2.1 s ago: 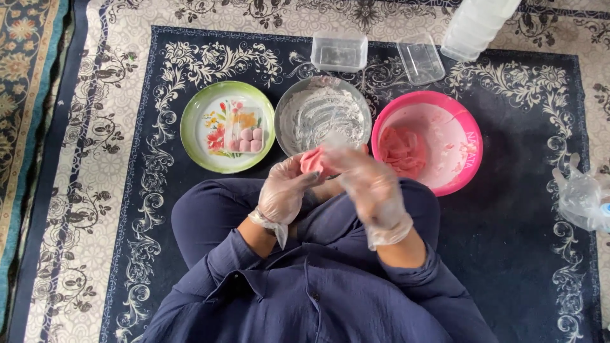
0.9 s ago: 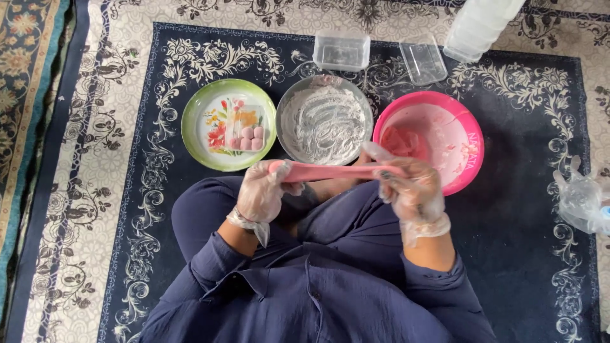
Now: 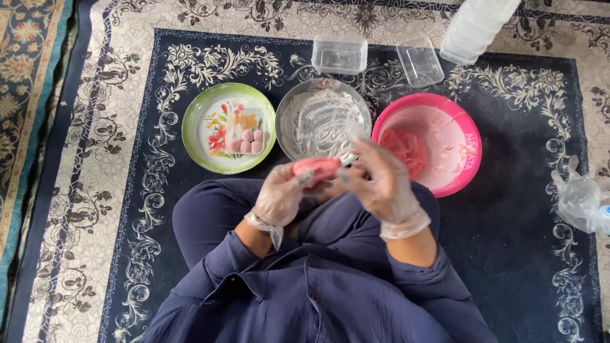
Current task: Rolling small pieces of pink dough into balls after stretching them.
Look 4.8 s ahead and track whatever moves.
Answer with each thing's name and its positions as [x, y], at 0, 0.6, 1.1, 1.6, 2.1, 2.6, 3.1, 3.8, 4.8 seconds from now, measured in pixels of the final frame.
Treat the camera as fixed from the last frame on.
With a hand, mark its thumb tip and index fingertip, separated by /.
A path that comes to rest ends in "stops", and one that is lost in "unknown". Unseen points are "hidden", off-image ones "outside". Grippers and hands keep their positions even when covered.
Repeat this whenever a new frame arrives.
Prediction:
small piece of pink dough: [316, 168] [322, 190] [335, 180] [320, 176] [320, 189] [322, 194] [317, 155] [319, 185] [327, 173]
left hand: [318, 170]/[326, 161] [309, 188]/[312, 192] [281, 174]/[289, 178] [337, 194]/[329, 170] [329, 189]/[332, 188] [304, 190]/[307, 190] [316, 169]/[312, 154] [324, 186]/[330, 184] [284, 168]/[283, 175]
right hand: [331, 176]/[343, 145] [358, 207]/[347, 192] [394, 187]/[398, 169] [311, 212]/[313, 160] [303, 208]/[305, 180] [374, 206]/[358, 194] [327, 175]/[332, 152] [310, 203]/[310, 176] [377, 177]/[382, 167]

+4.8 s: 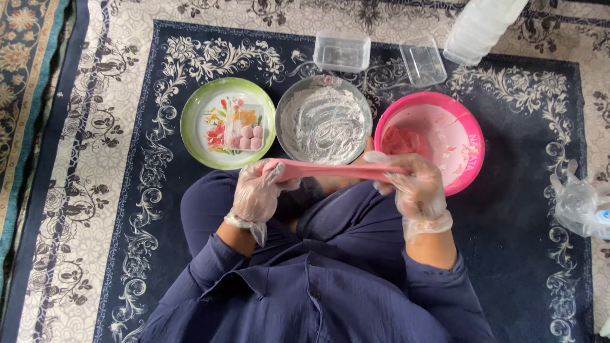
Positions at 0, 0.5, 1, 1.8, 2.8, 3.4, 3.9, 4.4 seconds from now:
small piece of pink dough: [329, 170] [312, 185] [221, 155] [265, 149] [308, 167] hidden hidden hidden
pink dough scrap: hidden hidden [466, 181] [448, 137] [411, 161] stops
left hand: [286, 163]/[285, 170] [335, 187]/[328, 189] [226, 149]/[228, 143] [264, 158]/[260, 143] [314, 166]/[316, 141] [246, 127]/[311, 104] [265, 180]/[279, 140] [265, 157]/[324, 144]
right hand: [379, 174]/[384, 164] [323, 202]/[318, 175] [465, 176]/[472, 166] [446, 136]/[456, 130] [322, 172]/[322, 167] [280, 223]/[281, 152] [268, 243]/[258, 173] [262, 228]/[261, 157]

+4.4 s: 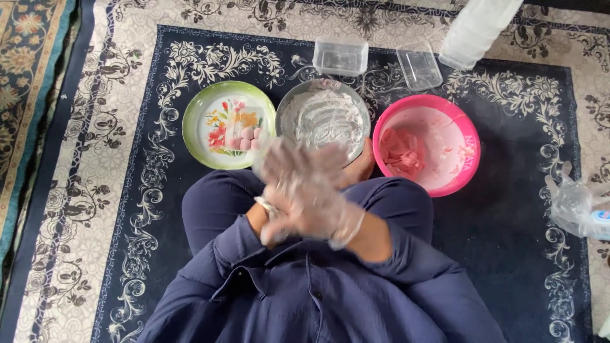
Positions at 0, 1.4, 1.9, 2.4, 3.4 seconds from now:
small piece of pink dough: hidden hidden [336, 180] [306, 184] hidden
left hand: [267, 155]/[325, 144] [321, 158]/[358, 159] [326, 206]/[332, 152] [314, 157]/[297, 106] [266, 146]/[329, 129]
right hand: [261, 227]/[263, 155] [272, 224]/[284, 139] [322, 200]/[334, 134] [312, 266]/[309, 170] [303, 238]/[316, 163]

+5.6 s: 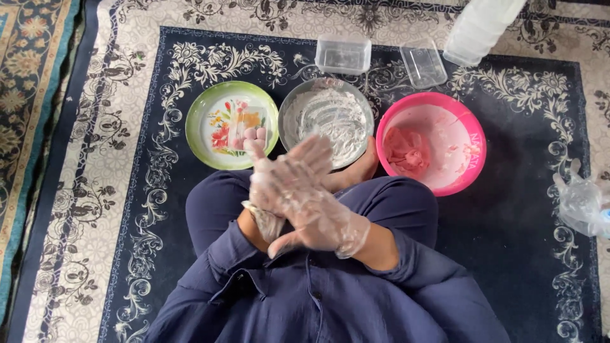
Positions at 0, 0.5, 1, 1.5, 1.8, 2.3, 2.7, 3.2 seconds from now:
small piece of pink dough: hidden hidden [310, 178] [311, 182] [312, 185] [320, 184] [326, 183] hidden
left hand: [247, 143]/[315, 137] [293, 163]/[336, 177] [236, 146]/[314, 135] [343, 190]/[350, 168] [243, 150]/[298, 136] [343, 156]/[352, 170] [298, 174]/[332, 153] [245, 148]/[315, 135]
right hand: [273, 265]/[259, 182] [288, 216]/[288, 144] [298, 229]/[301, 158] [266, 257]/[255, 179] [304, 233]/[309, 158] [265, 258]/[255, 183] [312, 215]/[319, 141] [276, 254]/[264, 181]

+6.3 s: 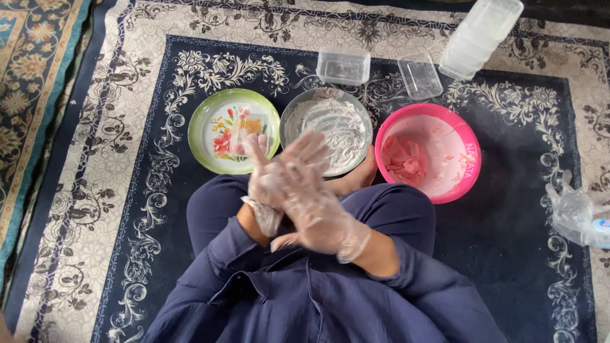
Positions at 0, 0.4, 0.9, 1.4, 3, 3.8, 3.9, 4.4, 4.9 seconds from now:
small piece of pink dough: hidden hidden [310, 182] hidden [305, 180] hidden hidden hidden [334, 178]
left hand: [242, 142]/[311, 132] [286, 158]/[349, 159] [246, 148]/[307, 139] [278, 152]/[340, 157] [280, 155]/[324, 144] [249, 145]/[315, 138] [245, 142]/[315, 137] [287, 153]/[343, 156] [295, 157]/[325, 157]
right hand: [275, 257]/[270, 184] [291, 202]/[299, 136] [296, 232]/[299, 165] [262, 259]/[254, 186] [267, 250]/[265, 186] [268, 238]/[272, 185] [288, 228]/[293, 172] [260, 245]/[262, 178] [328, 190]/[327, 158]

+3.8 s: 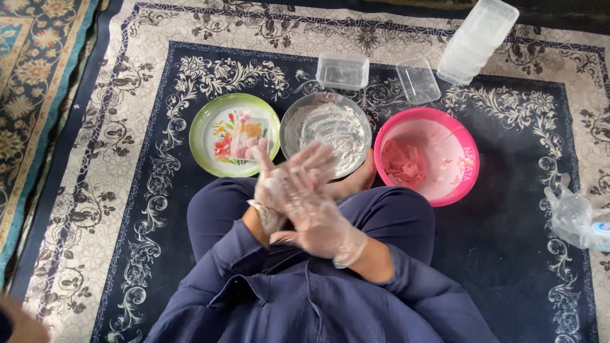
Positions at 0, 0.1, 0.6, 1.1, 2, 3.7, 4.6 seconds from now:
small piece of pink dough: hidden hidden hidden [333, 181] [330, 163] [305, 162] [294, 155]
left hand: [250, 148]/[316, 142] [246, 145]/[315, 141] [287, 157]/[342, 160] [295, 161]/[325, 160] [296, 155]/[300, 158] [292, 152]/[290, 151] [288, 144]/[280, 147]
right hand: [267, 240]/[273, 187] [287, 230]/[293, 174] [260, 246]/[263, 180] [327, 193]/[327, 161] [328, 171]/[325, 162] [326, 144]/[327, 151] [302, 159]/[304, 162]

